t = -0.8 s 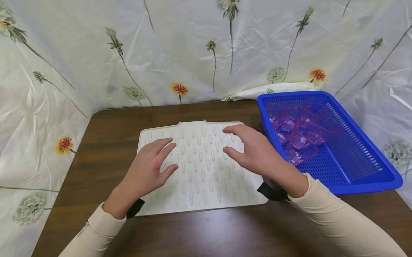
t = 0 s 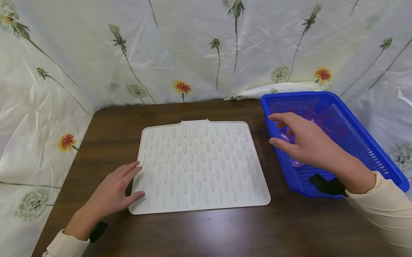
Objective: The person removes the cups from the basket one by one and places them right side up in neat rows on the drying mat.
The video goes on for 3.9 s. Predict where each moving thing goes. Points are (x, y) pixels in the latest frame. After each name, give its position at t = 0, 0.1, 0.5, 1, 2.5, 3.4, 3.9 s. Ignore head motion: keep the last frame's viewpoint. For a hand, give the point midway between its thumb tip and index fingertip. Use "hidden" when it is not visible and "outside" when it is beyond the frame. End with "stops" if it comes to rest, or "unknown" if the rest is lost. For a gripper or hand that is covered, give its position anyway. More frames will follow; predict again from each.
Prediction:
clear pink cup: (300, 161) (300, 161) (300, 161) (300, 161) (300, 161) (300, 161) (302, 153)
left hand: (154, 179) (153, 181) (153, 188) (153, 193) stops
right hand: (275, 130) (279, 130) (297, 131) (307, 135) (311, 147) (300, 151) (300, 151)

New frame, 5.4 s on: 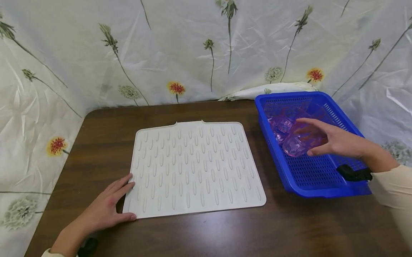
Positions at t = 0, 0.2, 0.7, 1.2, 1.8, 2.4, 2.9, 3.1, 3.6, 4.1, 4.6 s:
clear pink cup: (303, 142) (305, 138) (307, 125) (296, 103) (266, 89) (226, 101) (204, 109) (195, 111) (179, 118) (165, 121) (152, 129)
right hand: (304, 137) (306, 135) (308, 123) (302, 101) (271, 86) (232, 98) (210, 106) (202, 107) (186, 113) (175, 119) (162, 126)

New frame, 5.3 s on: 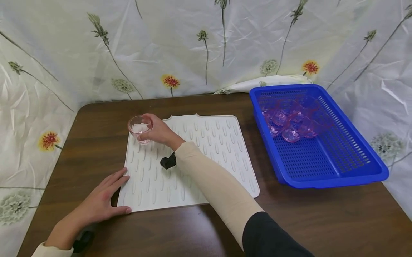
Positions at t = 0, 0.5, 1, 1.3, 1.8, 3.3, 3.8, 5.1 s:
right hand: (150, 126) (150, 128) (149, 126) (150, 127) (150, 127) (197, 94) (245, 87) (313, 105)

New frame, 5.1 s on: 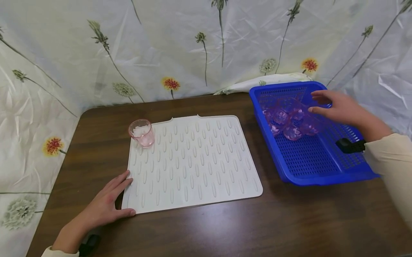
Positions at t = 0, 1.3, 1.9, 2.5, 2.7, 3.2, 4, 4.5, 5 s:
clear pink cup: (279, 127) (279, 127) (279, 127) (279, 127) (281, 127) (282, 127) (282, 127) (282, 127) (289, 110)
clear pink cup: (296, 128) (293, 128) (294, 131) (295, 137) (305, 144) stops
right hand: (313, 102) (287, 118) (286, 121) (283, 124) stops

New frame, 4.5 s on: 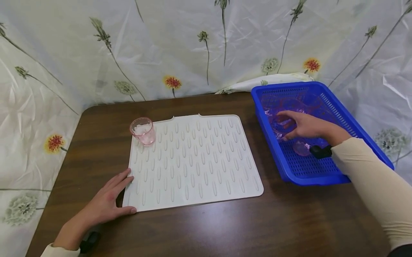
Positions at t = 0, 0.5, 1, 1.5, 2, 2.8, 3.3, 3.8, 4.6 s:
clear pink cup: (283, 127) (291, 111) (289, 95) (280, 88) (251, 83) (197, 109) (177, 119) (170, 125) (168, 127)
right hand: (284, 127) (296, 109) (294, 91) (284, 84) (257, 78) (205, 105) (185, 117) (178, 123) (177, 125)

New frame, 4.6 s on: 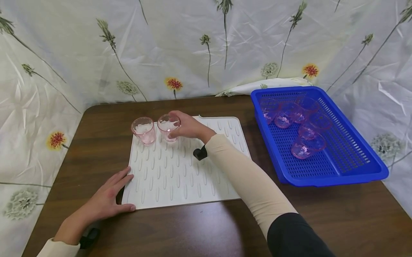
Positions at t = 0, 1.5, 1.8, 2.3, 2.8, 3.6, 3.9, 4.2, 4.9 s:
right hand: (178, 125) (177, 126) (179, 121) (196, 111) (207, 114) (268, 102) (295, 106) (309, 115) (312, 125)

